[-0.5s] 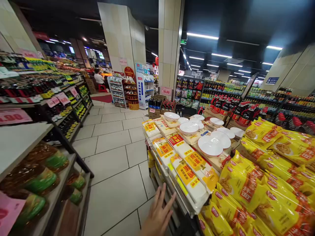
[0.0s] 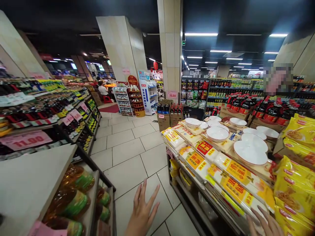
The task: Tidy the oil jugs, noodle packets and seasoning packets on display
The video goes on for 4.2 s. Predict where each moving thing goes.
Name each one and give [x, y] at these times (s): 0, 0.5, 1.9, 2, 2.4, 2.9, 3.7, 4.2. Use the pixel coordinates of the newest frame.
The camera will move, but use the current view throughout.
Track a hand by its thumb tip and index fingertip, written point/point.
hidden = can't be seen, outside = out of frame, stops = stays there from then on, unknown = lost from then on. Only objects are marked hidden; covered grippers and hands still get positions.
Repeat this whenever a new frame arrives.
left hand: [155, 200]/[161, 187] [166, 190]/[174, 178] [215, 166]/[216, 156] [208, 165]/[210, 155] [172, 140]/[173, 134] [167, 133]/[166, 133] [178, 118]/[178, 120] [182, 122]/[182, 122]

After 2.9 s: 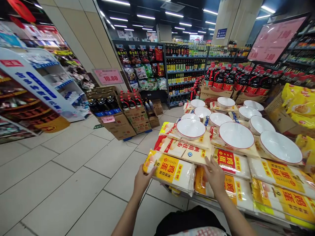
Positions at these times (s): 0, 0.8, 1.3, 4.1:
noodle pack with white bowl attached: [191, 130] [184, 129] [184, 132] [184, 126]
left hand: [156, 167]/[149, 165] [160, 129]/[158, 129] [169, 132]/[167, 131] [170, 165]/[160, 152]
right hand: [204, 164]/[205, 158] [203, 146]/[207, 142] [203, 148]/[200, 146] [237, 192]/[239, 176]

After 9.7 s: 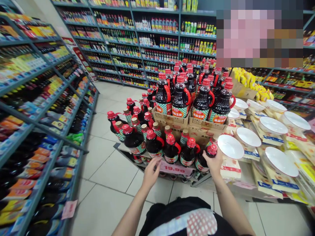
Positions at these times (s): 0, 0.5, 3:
left hand: [160, 164]/[162, 160] [167, 151]/[163, 142] outside
right hand: [205, 151]/[213, 145] [204, 152]/[218, 144] outside

